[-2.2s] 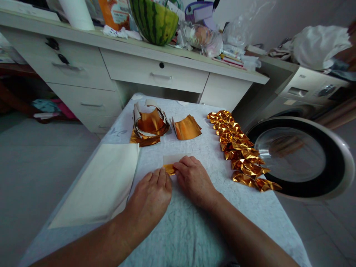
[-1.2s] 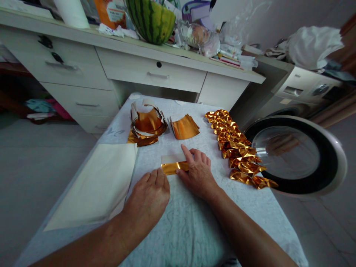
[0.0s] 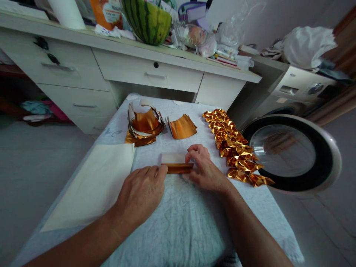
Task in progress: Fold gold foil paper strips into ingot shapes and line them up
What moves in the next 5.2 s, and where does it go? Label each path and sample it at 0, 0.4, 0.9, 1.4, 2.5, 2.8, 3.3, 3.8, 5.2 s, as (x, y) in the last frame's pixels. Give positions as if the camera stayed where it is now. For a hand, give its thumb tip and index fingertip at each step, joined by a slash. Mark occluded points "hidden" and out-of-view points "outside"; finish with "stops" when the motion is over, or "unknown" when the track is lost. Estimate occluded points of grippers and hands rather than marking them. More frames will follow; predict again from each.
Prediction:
left hand: (157, 178)/(163, 172) (161, 174)/(165, 168) (164, 171)/(169, 166) (159, 167)/(167, 166) (173, 177)/(177, 173) (173, 176)/(174, 179) (172, 176)/(174, 179) (175, 174)/(177, 179) (171, 171)/(171, 177)
right hand: (191, 172)/(187, 164) (185, 174)/(181, 160) (187, 168)/(181, 167) (183, 165)/(180, 167) (179, 175)/(178, 177) (178, 175)/(178, 178) (180, 175)/(180, 177) (180, 175)/(178, 177) (180, 170)/(181, 175)

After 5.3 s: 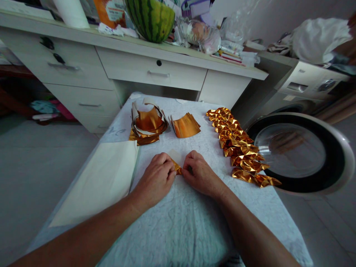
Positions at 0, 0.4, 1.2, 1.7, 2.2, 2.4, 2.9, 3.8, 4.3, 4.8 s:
left hand: (174, 170)/(174, 176) (173, 171)/(173, 176) (175, 171)/(181, 171) stops
right hand: (184, 170)/(185, 175) (185, 170)/(185, 174) (184, 170)/(184, 174) (180, 170)/(183, 164) (182, 170)/(181, 153) (185, 171)/(181, 151) (188, 171)/(182, 150) (179, 170)/(184, 146) (184, 167)/(186, 151) (184, 170)/(184, 160)

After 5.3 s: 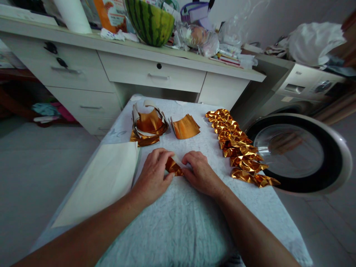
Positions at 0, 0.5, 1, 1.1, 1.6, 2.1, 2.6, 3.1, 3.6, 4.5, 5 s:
gold foil paper sheet with white backing: (176, 166) (175, 163) (176, 162) (177, 161) (179, 161) (181, 161) (181, 162) (181, 162) (183, 167) (181, 169) (180, 169)
left hand: (171, 172)/(175, 157) (172, 170)/(171, 146) (173, 170)/(171, 146) (172, 167)/(171, 146) (169, 164)/(174, 161) (169, 166)/(177, 166) (168, 170)/(178, 165) (175, 177)/(178, 177) (178, 177)/(181, 177) (177, 176)/(179, 178) (177, 172)/(178, 175)
right hand: (184, 169)/(183, 167) (184, 170)/(182, 161) (189, 170)/(183, 159) (189, 168)/(184, 155) (190, 157)/(196, 143) (191, 154)/(197, 145) (190, 154)/(194, 148) (188, 155)/(190, 151) (188, 157)/(187, 153) (186, 167)/(182, 169) (180, 176)/(181, 174)

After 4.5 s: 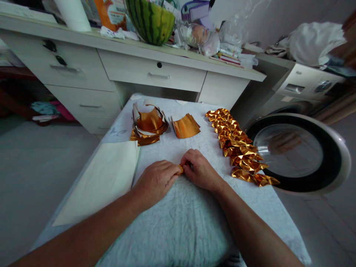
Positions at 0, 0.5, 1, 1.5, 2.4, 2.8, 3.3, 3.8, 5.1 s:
left hand: (177, 175)/(179, 177) (177, 171)/(178, 174) (175, 172)/(176, 175) (175, 172)/(177, 175) (175, 173)/(173, 176) (175, 172)/(173, 176) (174, 172)/(172, 176) (173, 171)/(172, 174) (170, 169)/(171, 172)
right hand: (186, 166)/(182, 168) (181, 175)/(181, 173) (180, 173)/(181, 172) (180, 173)/(181, 173) (179, 172)/(179, 172) (179, 171)/(180, 171) stops

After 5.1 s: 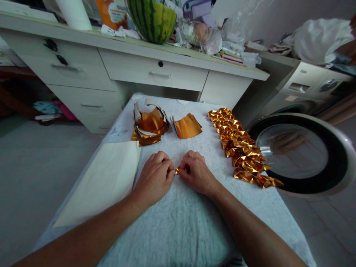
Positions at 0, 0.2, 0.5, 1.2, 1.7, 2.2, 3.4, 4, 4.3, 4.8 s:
gold foil paper sheet with white backing: (177, 169) (177, 169) (177, 169) (180, 168) (179, 168) (179, 168) (181, 164) (183, 161) (182, 158) (180, 160)
left hand: (172, 170)/(172, 173) (172, 169)/(172, 173) (172, 169)/(172, 172) (171, 170)/(178, 170) (171, 169)/(178, 169) (171, 170)/(178, 169) (176, 170)/(175, 160) (175, 168)/(177, 160) (176, 161)/(175, 157) (170, 156)/(168, 168)
right hand: (181, 170)/(182, 173) (181, 170)/(182, 173) (181, 169)/(182, 171) (177, 170)/(179, 165) (180, 169)/(172, 150) (185, 170)/(172, 152) (193, 164)/(185, 148) (191, 163)/(186, 150) (188, 163)/(190, 160) (187, 166)/(188, 164)

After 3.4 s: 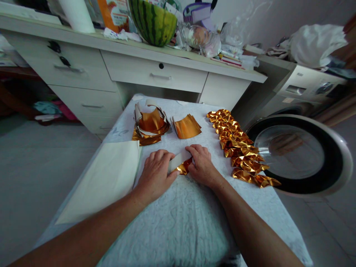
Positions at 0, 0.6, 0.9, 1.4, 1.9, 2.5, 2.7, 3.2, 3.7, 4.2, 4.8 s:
gold foil paper sheet with white backing: (181, 163) (182, 160) (182, 158) (180, 160) (178, 157) (177, 157) (176, 157) (174, 157) (175, 163) (176, 166) (176, 167)
left hand: (176, 170)/(175, 160) (175, 168)/(177, 159) (176, 160)/(175, 157) (170, 156)/(168, 167) (171, 157)/(166, 152) (175, 163)/(175, 148) (172, 160)/(173, 149) (169, 159)/(172, 148) (171, 164)/(179, 154) (171, 168)/(180, 160) (171, 170)/(182, 160)
right hand: (192, 164)/(185, 148) (191, 163)/(186, 150) (188, 163)/(189, 159) (186, 165)/(187, 164) (182, 162)/(188, 160) (180, 168)/(183, 152) (187, 173)/(181, 151) (182, 172)/(176, 172) (179, 175)/(175, 177) (178, 174)/(179, 177) (179, 173)/(179, 176)

